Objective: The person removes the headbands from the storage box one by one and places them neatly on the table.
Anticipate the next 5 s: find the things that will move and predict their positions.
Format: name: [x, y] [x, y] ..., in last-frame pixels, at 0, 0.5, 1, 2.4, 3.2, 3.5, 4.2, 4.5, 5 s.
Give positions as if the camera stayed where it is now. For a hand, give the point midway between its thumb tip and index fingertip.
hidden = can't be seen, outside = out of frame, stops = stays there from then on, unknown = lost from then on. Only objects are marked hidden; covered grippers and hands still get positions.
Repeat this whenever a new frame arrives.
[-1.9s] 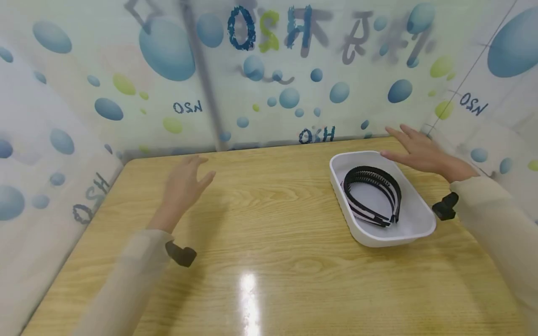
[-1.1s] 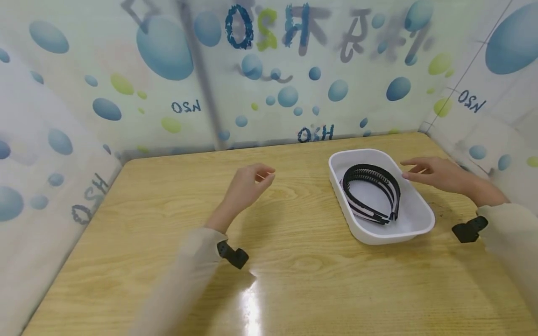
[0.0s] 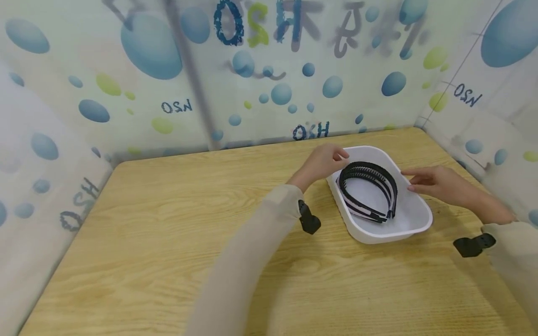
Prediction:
dark olive toothed headband: [367, 164] [367, 164] [369, 164] [370, 151] [344, 143] [329, 143] [297, 148] [282, 152] [263, 155]
left hand: [344, 160] [351, 158] [354, 163] [354, 152] [329, 144] [315, 144] [284, 148] [269, 152] [250, 156]

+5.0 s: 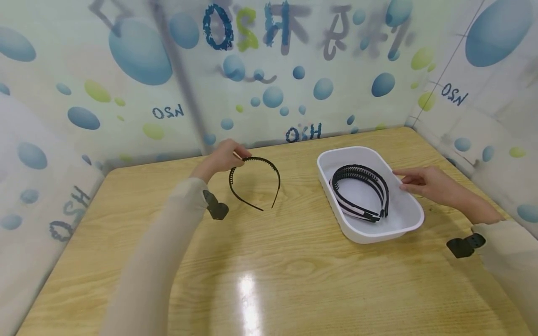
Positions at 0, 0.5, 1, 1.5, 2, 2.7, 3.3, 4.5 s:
dark olive toothed headband: [256, 159] [240, 164] [221, 169] [199, 172] [187, 177] [182, 180] stops
left hand: [243, 160] [227, 165] [208, 171] [187, 173] [175, 178] [171, 179] [175, 181] [215, 155]

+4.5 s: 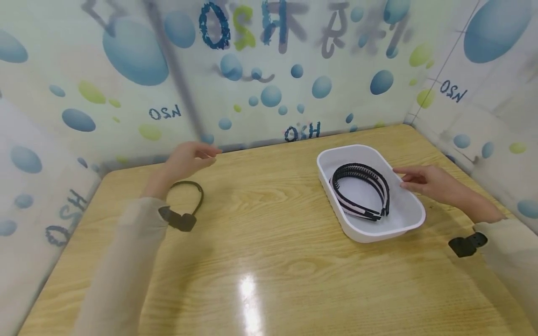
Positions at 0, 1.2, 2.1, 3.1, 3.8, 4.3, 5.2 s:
black toothed headband: [360, 165] [360, 165] [360, 165] [361, 165] [360, 164] [361, 159] [354, 140]
left hand: [214, 156] [304, 163] [348, 160] [347, 164] [346, 164] [349, 160] [340, 141]

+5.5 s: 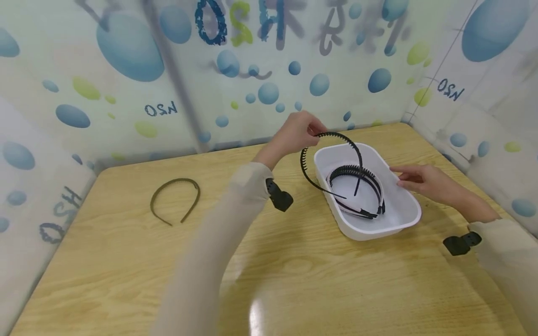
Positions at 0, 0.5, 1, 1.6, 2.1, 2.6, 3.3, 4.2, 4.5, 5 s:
black toothed headband: [331, 133] [299, 136] [264, 145] [241, 161] [234, 164] [229, 169] [228, 171] stops
left hand: [319, 136] [286, 138] [250, 148] [230, 161] [223, 164] [220, 167] [219, 169] [225, 163] [243, 156] [270, 158]

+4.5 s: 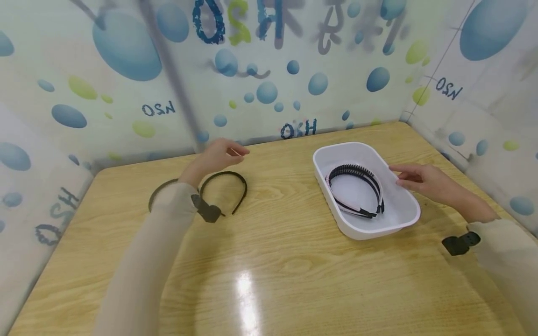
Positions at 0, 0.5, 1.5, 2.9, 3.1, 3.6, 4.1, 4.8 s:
left hand: [241, 156] [269, 157] [322, 168] [348, 162] [351, 160] [352, 163] [346, 166] [341, 162]

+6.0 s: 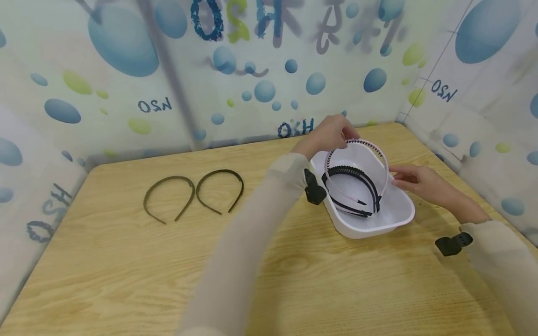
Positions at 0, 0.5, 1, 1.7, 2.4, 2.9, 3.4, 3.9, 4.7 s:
pink headband with black tips: [357, 141] [345, 128] [296, 128] [281, 147] [276, 159] [274, 162] stops
left hand: [349, 142] [334, 129] [286, 129] [272, 148] [268, 159] [266, 161] [264, 163] [263, 163] [289, 151]

